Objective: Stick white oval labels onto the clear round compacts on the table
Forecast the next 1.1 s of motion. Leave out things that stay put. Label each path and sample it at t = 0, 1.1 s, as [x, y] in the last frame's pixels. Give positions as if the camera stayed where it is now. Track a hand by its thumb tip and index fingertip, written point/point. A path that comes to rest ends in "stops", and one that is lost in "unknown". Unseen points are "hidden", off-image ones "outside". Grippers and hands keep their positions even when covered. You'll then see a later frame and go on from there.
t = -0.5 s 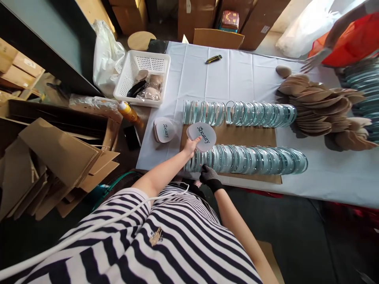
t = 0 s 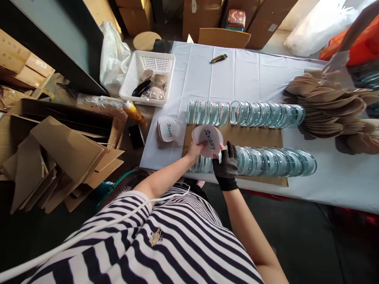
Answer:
handful of white oval labels: [207, 140] [195, 133]
left hand: [210, 141]/[207, 139] [194, 134]/[192, 132]
right hand: [216, 151]/[221, 142] [196, 167]/[195, 167]

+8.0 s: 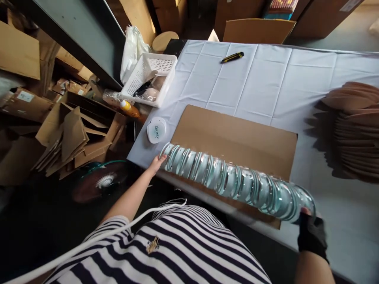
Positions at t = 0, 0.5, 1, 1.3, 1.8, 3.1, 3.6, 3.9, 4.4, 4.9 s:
row of clear round compacts: [234, 181] [226, 181] [222, 179] [222, 180] [228, 180] stops
left hand: [168, 155]/[167, 153] [169, 145]/[172, 142] [170, 145]/[173, 141] [169, 146]/[172, 140] [176, 158]/[179, 151] [185, 167]/[189, 156] [196, 174]/[202, 162] [195, 174]/[202, 162] [202, 179]/[209, 164] [208, 180]/[214, 166]

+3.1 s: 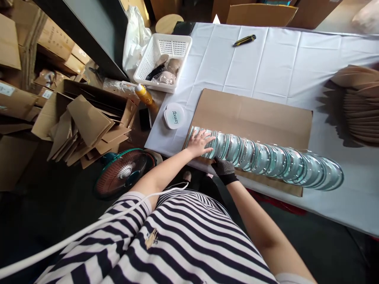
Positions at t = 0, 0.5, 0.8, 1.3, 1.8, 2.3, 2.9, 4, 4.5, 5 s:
left hand: [212, 149]/[215, 138] [225, 154]/[230, 142] [224, 155]/[229, 143] [232, 158]/[238, 144] [238, 160]/[242, 146] [246, 165]/[252, 148] [250, 166]/[256, 150] [263, 170]/[267, 154] [279, 173]/[284, 156] [282, 173]/[285, 156]
right hand: [214, 162]/[214, 161] [234, 139]/[233, 139] [232, 147]/[232, 146] [244, 152]/[243, 150] [242, 161]/[239, 159] [251, 169]/[247, 169] [259, 157]/[254, 154] [269, 173]/[264, 172] [292, 155]/[289, 155] [286, 153]/[285, 153]

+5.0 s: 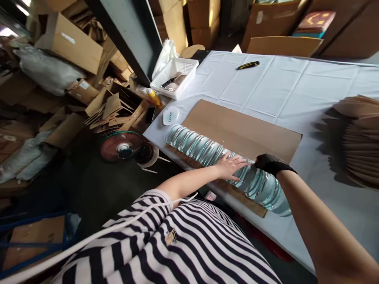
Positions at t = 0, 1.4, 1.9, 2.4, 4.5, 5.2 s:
left hand: [240, 180]/[248, 165] [253, 191]/[260, 174] [255, 192]/[260, 174] [260, 197]/[274, 183] [171, 126]/[172, 119] [170, 122]/[169, 118]
right hand: [254, 165]/[255, 166] [265, 176]/[267, 174] [261, 193]/[262, 194] [290, 193]/[289, 192] unknown

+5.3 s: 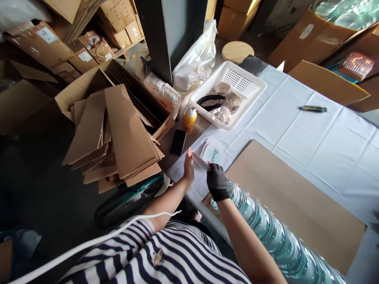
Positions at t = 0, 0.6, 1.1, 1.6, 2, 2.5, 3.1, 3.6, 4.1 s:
handful of white oval labels: [201, 162] [189, 178] [233, 219] outside outside outside outside outside outside
left hand: [196, 158]/[194, 150] [184, 166]/[191, 169] [221, 204]/[226, 203] outside outside outside outside outside outside
right hand: [211, 167]/[210, 160] [194, 183]/[191, 180] [257, 230]/[239, 211] outside outside outside outside outside outside

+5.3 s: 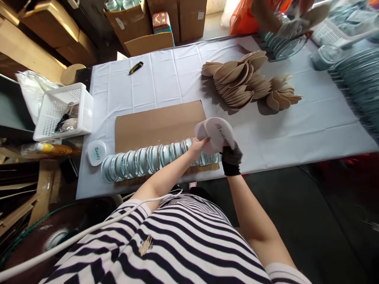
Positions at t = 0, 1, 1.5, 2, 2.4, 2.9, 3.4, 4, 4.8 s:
handful of white oval labels: [205, 134] [205, 130] [198, 134] [185, 129] [188, 130] [188, 131] [188, 131] [187, 132] [175, 133]
single white oval label: hidden hidden [210, 130] [200, 169] [199, 158] hidden hidden hidden hidden
left hand: [210, 136]/[208, 134] [201, 133]/[201, 129] [201, 136]/[199, 132] [182, 131]/[181, 127] [184, 133]/[184, 129] [185, 133]/[184, 129] [185, 133]/[183, 129] [185, 134]/[183, 130] [169, 135]/[170, 132]
right hand: [226, 145]/[226, 141] [207, 161]/[204, 161] [213, 141]/[219, 130] [206, 179]/[204, 169] [200, 162]/[202, 162] [192, 163]/[192, 161] unknown

